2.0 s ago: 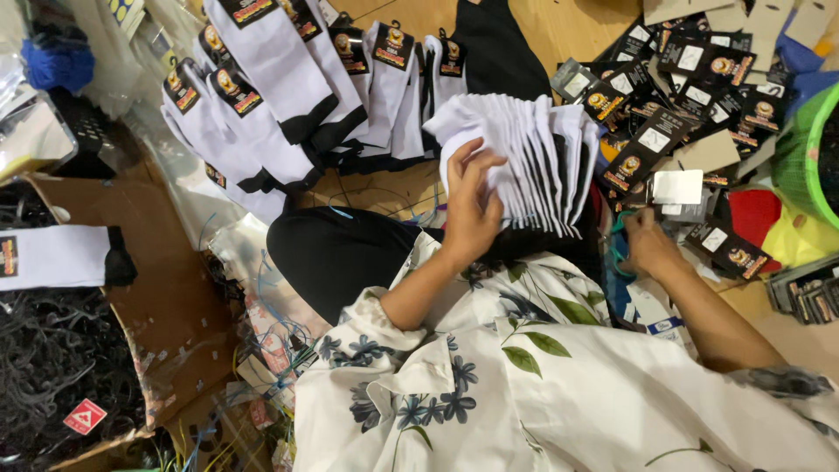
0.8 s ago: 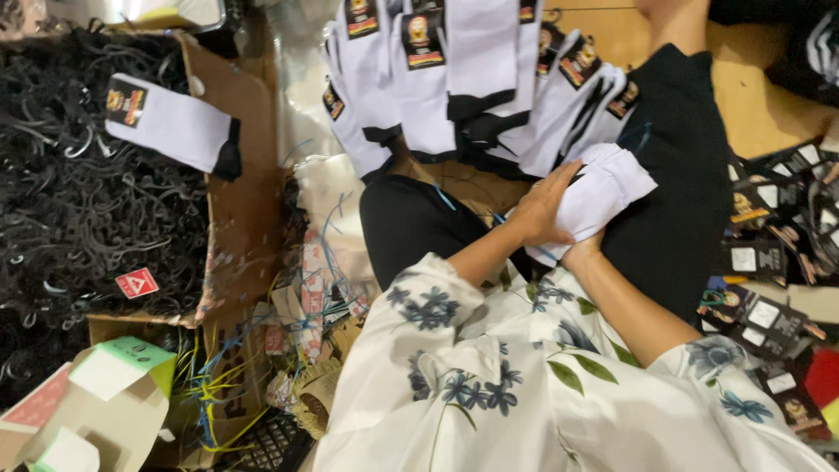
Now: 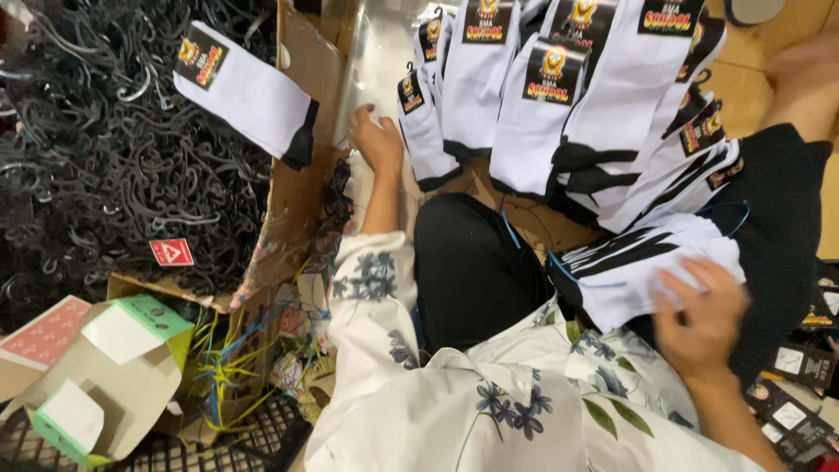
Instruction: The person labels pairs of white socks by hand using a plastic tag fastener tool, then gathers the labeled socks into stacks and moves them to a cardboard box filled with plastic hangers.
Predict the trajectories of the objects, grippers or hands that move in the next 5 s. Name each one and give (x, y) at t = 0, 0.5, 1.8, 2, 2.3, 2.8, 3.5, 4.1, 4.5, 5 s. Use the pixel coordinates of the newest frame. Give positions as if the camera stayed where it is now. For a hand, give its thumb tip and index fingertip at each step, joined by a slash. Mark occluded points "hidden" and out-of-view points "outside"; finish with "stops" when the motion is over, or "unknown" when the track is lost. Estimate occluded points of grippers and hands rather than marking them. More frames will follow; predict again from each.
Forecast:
stack of unlabeled white socks: (649, 273) (649, 273) (649, 273) (649, 273) (649, 273) (649, 273) (649, 273) (664, 275) (645, 209) (645, 209)
bundle of clear plastic bags: (378, 79) (385, 68) (384, 33) (354, 20) (351, 110) (388, 255) (385, 206) stops
pile of labeled white socks: (564, 111) (564, 111) (564, 111) (564, 111) (564, 111) (564, 111) (564, 111) (564, 111) (562, 101) (531, 105)
left hand: (379, 121)/(373, 107) (398, 104)/(352, 100) (369, 93)/(370, 66) (365, 86)/(361, 71) (357, 138)/(336, 123) (374, 265)/(359, 249) (383, 111)/(382, 113) (359, 250)/(339, 224) (488, 165)/(473, 152) (572, 213)/(553, 203)
right hand: (660, 287)/(662, 275) (628, 301)/(627, 276) (627, 303)/(625, 279) (626, 304)/(625, 282) (627, 302)/(627, 280) (626, 301)/(625, 277) (628, 298)/(628, 275) (652, 255)/(662, 240) (727, 124)/(733, 155) (696, 106)/(691, 127)

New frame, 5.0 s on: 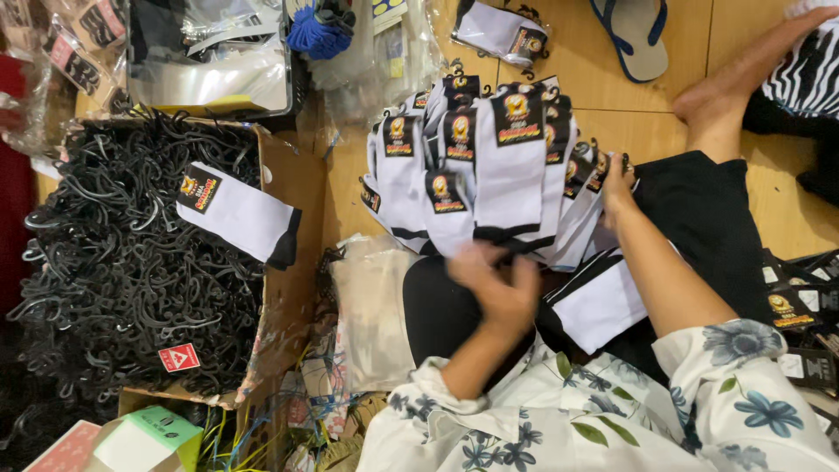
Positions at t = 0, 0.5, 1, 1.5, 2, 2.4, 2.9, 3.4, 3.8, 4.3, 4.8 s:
pile of labeled white socks: (485, 170) (430, 169) (434, 174) (430, 161) (423, 163) (424, 162) (434, 165) (430, 169) (427, 185) (427, 182) (433, 188)
left hand: (525, 260)/(506, 254) (395, 152)/(361, 136) (379, 174)/(341, 152) (409, 113)/(379, 91) (372, 167)/(345, 144) (360, 193)/(317, 198) (335, 185)/(344, 207) (356, 202)/(343, 205) (365, 225)/(337, 214) (368, 297)/(363, 272) (301, 232)/(278, 229)
right hand: (618, 151)/(623, 167) (534, 153)/(546, 174) (543, 165)/(546, 172) (513, 163)/(528, 156) (417, 190)/(429, 137) (430, 173)/(431, 129) (440, 164)/(447, 114) (442, 167)/(451, 117) (415, 190)/(413, 138) (397, 196)/(387, 151) (528, 232)/(545, 196)

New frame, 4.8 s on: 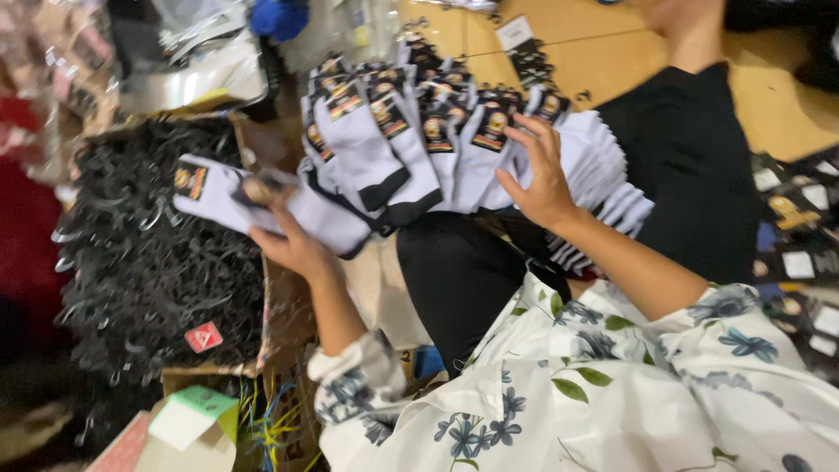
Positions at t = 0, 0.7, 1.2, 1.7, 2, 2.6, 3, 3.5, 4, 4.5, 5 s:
stack of unlabeled white socks: (593, 184) (588, 193) (580, 199) (600, 215) (632, 232) (653, 239) (650, 235) (656, 235) (723, 241) stops
blue tagging gun: hidden (766, 239) (766, 239) (766, 239) (766, 239) (762, 258) outside (822, 234) (792, 294) (796, 290) (784, 286)
white sock pair with black toes: hidden hidden hidden hidden hidden hidden hidden (622, 229) (642, 272) (643, 278) (604, 252)
black cardboard sock label: hidden hidden hidden hidden hidden hidden hidden (789, 214) (685, 256) (669, 276) (602, 220)
left hand: (285, 210)/(265, 211) (537, 160)/(542, 153) (547, 178)/(543, 165) (583, 221)/(566, 192) (608, 240)/(590, 203) (620, 233)/(626, 214) (614, 235)/(622, 216) (616, 248)/(622, 231) (677, 284)/(681, 245) (659, 295)/(655, 259) (620, 249)/(607, 235)
right hand: (497, 170)/(505, 129) (588, 235)/(617, 238) (582, 226)/(593, 220) (578, 257)/(576, 241) (731, 307)/(735, 294) (726, 276)/(762, 249) (811, 286)/(831, 273) (784, 233)/(802, 234) (730, 265)/(737, 257) (706, 300)/(724, 262) (705, 270)/(727, 258)

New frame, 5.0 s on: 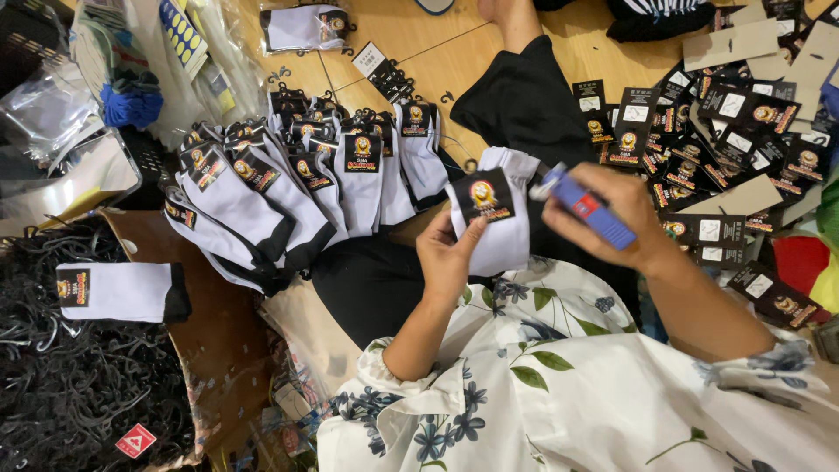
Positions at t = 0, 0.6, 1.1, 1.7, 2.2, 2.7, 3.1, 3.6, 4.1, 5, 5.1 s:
blue tagging gun: (587, 210) (529, 238) (528, 239) (531, 231) (629, 173) (597, 102) (663, 99) (724, 115) (593, 209) (602, 179) (592, 196)
white sock pair with black toes: (493, 226) (479, 218) (483, 221) (473, 213) (439, 180) (427, 167) stops
white sock pair with black toes: hidden hidden hidden hidden hidden hidden (513, 195) (517, 206) (529, 232) (513, 215) (497, 207)
black cardboard sock label: (484, 197) (478, 192) (493, 192) (473, 194) (435, 144) (432, 133) stops
black cardboard sock label: hidden hidden hidden hidden hidden (588, 94) (647, 91) (665, 127) (540, 195) (525, 202) (498, 182)
left hand: (488, 219)/(475, 210) (483, 220)/(466, 208) (482, 225)/(468, 208) (487, 222)/(489, 204) (433, 161)/(410, 124) (501, 203)/(499, 203) (494, 209)/(498, 184) (505, 215)/(499, 198) (520, 231)/(521, 186) (514, 217)/(502, 198) (492, 207)/(481, 193)
right hand: (545, 215)/(557, 199) (508, 240)/(516, 238) (502, 238)/(513, 237) (495, 234)/(510, 255) (590, 187)/(584, 208) (596, 114)/(601, 112) (640, 112)/(648, 101) (662, 121)/(670, 110) (544, 204)/(550, 184) (549, 197)/(562, 171) (549, 205)/(563, 189)

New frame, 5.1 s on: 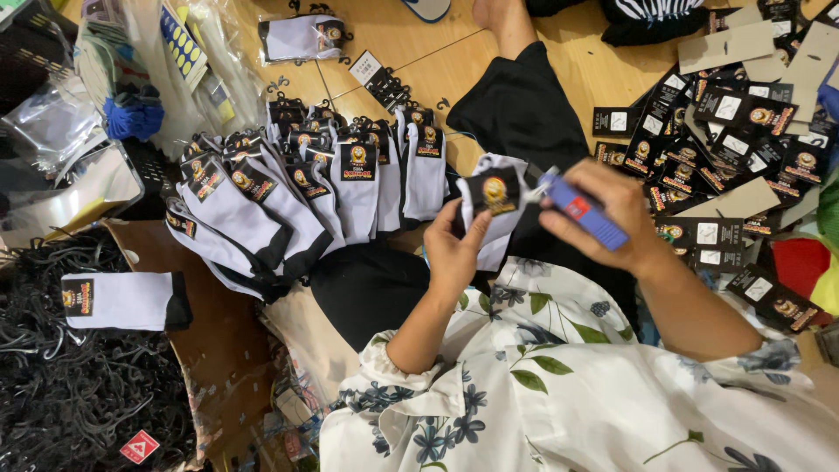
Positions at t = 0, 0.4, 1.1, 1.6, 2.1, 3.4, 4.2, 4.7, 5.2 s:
stack of unlabeled white socks: (496, 184) (496, 184) (496, 184) (496, 184) (496, 184) (520, 187) (484, 184) stops
blue tagging gun: (581, 211) (538, 233) (536, 233) (543, 236) (632, 190) (706, 144) (580, 201) (562, 224) (569, 230)
white sock pair with black toes: (493, 216) (475, 209) (486, 213) (484, 217) (436, 193) (420, 181) stops
white sock pair with black toes: hidden hidden hidden hidden hidden (499, 203) (493, 224) (521, 250) (529, 255)
black cardboard sock label: (494, 191) (474, 186) (497, 190) (486, 197) (428, 161) (424, 150) stops
black cardboard sock label: hidden hidden hidden hidden hidden (623, 151) (558, 213) (516, 244) (536, 253)
left hand: (488, 217)/(477, 203) (479, 208)/(464, 201) (496, 224)/(478, 213) (507, 222)/(509, 206) (426, 174)/(405, 147) (491, 217)/(490, 199) (485, 204)/(482, 202) (515, 249)/(512, 226) (509, 253)/(521, 234)
right hand: (542, 217)/(555, 200) (512, 237)/(524, 233) (509, 235)/(522, 239) (509, 239)/(523, 257) (586, 198)/(585, 208) (664, 155)/(673, 142) (580, 216)/(584, 203) (521, 233)/(536, 213) (536, 230)/(546, 220)

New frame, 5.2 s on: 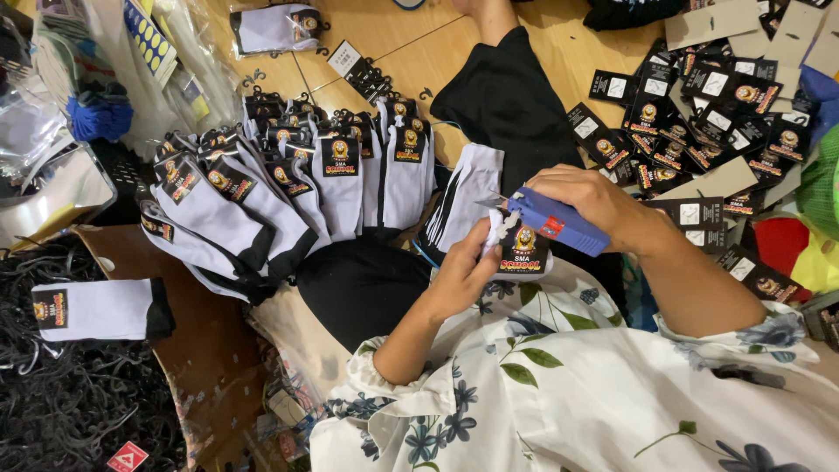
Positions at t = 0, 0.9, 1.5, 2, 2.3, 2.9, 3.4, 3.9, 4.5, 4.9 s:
blue tagging gun: (557, 223) (537, 237) (529, 241) (533, 242) (530, 241) (522, 243) (521, 247) (522, 245) (528, 237) (630, 191)
white sock pair with black toes: (518, 249) (465, 215) (460, 217) (456, 217) (456, 217) (463, 222) (464, 229) (464, 232) (467, 233) (400, 203)
black cardboard sock label: (524, 246) (470, 191) (463, 195) (458, 194) (460, 195) (471, 199) (480, 202) (482, 205) (468, 204) (393, 164)
left hand: (497, 247)/(509, 228) (470, 217)/(458, 210) (465, 221)/(450, 213) (462, 221)/(446, 211) (463, 220)/(447, 210) (470, 232)/(452, 218) (471, 236)/(455, 223) (467, 241)/(455, 224) (486, 239)/(486, 217) (382, 186)/(353, 159)
right hand: (524, 224)/(533, 213) (512, 242)/(522, 235) (502, 242)/(512, 238) (506, 244)/(513, 241) (503, 245)/(512, 242) (495, 245)/(503, 241) (495, 248)/(503, 245) (494, 250)/(508, 251) (500, 235)/(504, 260) (584, 200)/(583, 205)

